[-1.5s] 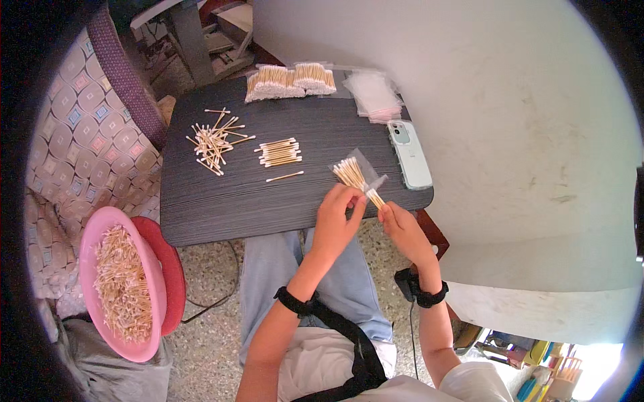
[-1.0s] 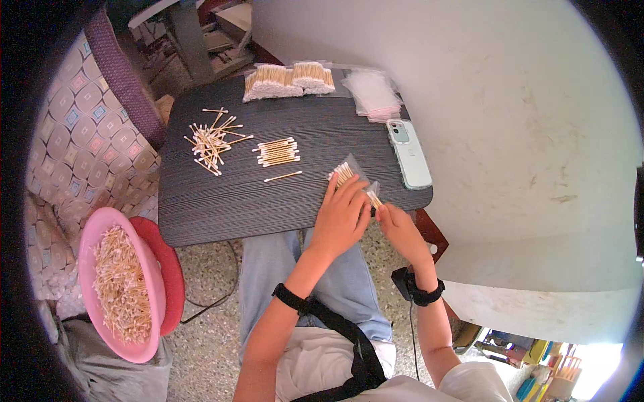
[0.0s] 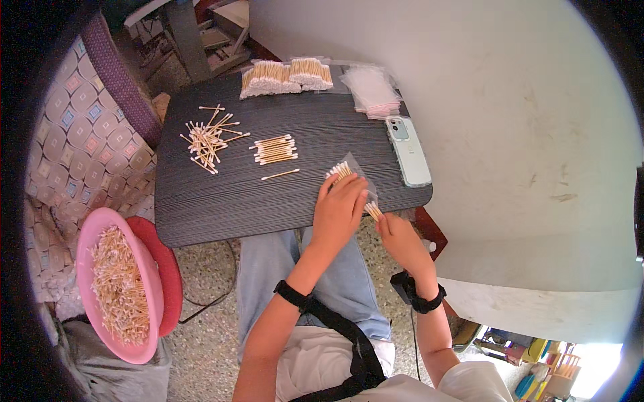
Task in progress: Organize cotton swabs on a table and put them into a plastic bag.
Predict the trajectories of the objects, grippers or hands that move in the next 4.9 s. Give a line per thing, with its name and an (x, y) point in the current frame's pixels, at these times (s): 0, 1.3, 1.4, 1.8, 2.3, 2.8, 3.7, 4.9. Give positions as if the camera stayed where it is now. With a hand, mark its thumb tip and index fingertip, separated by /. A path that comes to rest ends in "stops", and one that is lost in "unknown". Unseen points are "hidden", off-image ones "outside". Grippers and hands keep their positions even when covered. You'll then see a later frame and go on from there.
clear plastic bag of cotton swabs: (350, 178) (348, 176) (348, 176) (348, 177) (344, 176) (339, 175) (336, 175) (352, 179)
small bundle of cotton swabs: (374, 211) (373, 192) (372, 191) hidden hidden hidden hidden hidden
left hand: (364, 192)/(364, 184) (363, 199)/(367, 180) (363, 199)/(366, 181) (365, 201)/(367, 182) (368, 200)/(363, 181) (355, 190)/(354, 180) (350, 188)/(350, 174) (349, 184)/(346, 158)
right hand: (379, 214)/(380, 227) (372, 196)/(377, 190) (373, 198)/(378, 189) (375, 201)/(376, 192) (369, 188)/(368, 178) (371, 193)/(372, 189) (370, 192)/(372, 191) (358, 180)/(355, 158)

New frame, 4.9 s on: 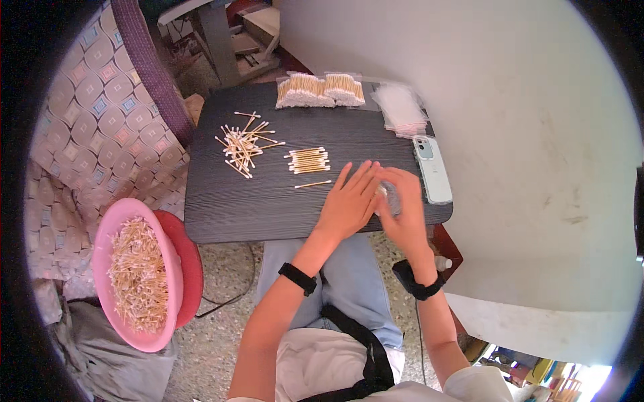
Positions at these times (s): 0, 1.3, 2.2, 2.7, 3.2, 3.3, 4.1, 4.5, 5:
bunch of aligned cotton swabs: (308, 160) (312, 175) (312, 210) (313, 232) (328, 256) (327, 256) (423, 216) (404, 215) (400, 207)
left hand: (376, 198)/(376, 172) (306, 185)/(309, 161) (299, 196)/(301, 187) (315, 229)/(314, 216) (327, 246)/(322, 247) (329, 242)/(315, 248) (405, 213)/(402, 190) (393, 205)/(392, 196) (393, 208)/(396, 198)
right hand: (386, 194)/(386, 173) (316, 182)/(315, 159) (315, 196)/(315, 190) (323, 242)/(320, 232) (323, 269)/(319, 267) (323, 267)/(317, 270) (427, 223)/(426, 229) (411, 222)/(408, 229) (404, 208)/(401, 217)

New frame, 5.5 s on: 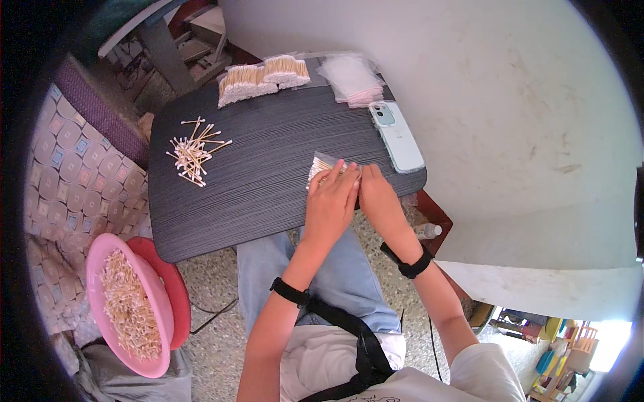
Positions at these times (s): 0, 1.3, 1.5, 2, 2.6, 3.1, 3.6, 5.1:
clear plastic bag of cotton swabs: (334, 174) (322, 174) (315, 171) (315, 169) (316, 167) (316, 172) stops
left hand: (355, 185)/(358, 169) (347, 180)/(344, 169) (338, 177)/(337, 165) (337, 177)/(338, 165) (334, 177)/(336, 155) (326, 198)/(309, 161) (321, 206)/(312, 165) (327, 205)/(321, 165)
right hand: (357, 182)/(361, 176) (358, 175)/(360, 173) (355, 179)/(357, 177) (354, 182)/(358, 181) (355, 186)/(358, 185) (340, 190)/(338, 164) (325, 190)/(319, 165) (341, 186)/(333, 173)

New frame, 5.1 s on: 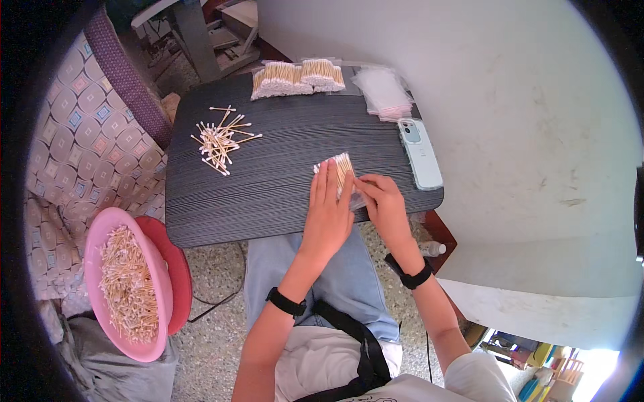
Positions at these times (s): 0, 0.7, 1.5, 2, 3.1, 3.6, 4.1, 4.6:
clear plastic bag of cotton swabs: (338, 179) (337, 179) (335, 175) (334, 176) (331, 178) (324, 178) (329, 180) (329, 173)
left hand: (346, 211)/(347, 172) (327, 210)/(326, 178) (332, 207)/(328, 177) (331, 208)/(325, 179) (327, 214)/(321, 182) (320, 212)/(312, 182) (325, 212)/(317, 180) (341, 224)/(318, 177)
right hand: (362, 194)/(356, 181) (346, 203)/(336, 175) (337, 195)/(330, 168) (333, 199)/(328, 171) (331, 203)/(326, 175) (325, 202)/(320, 173) (330, 201)/(324, 172) (328, 195)/(325, 169)

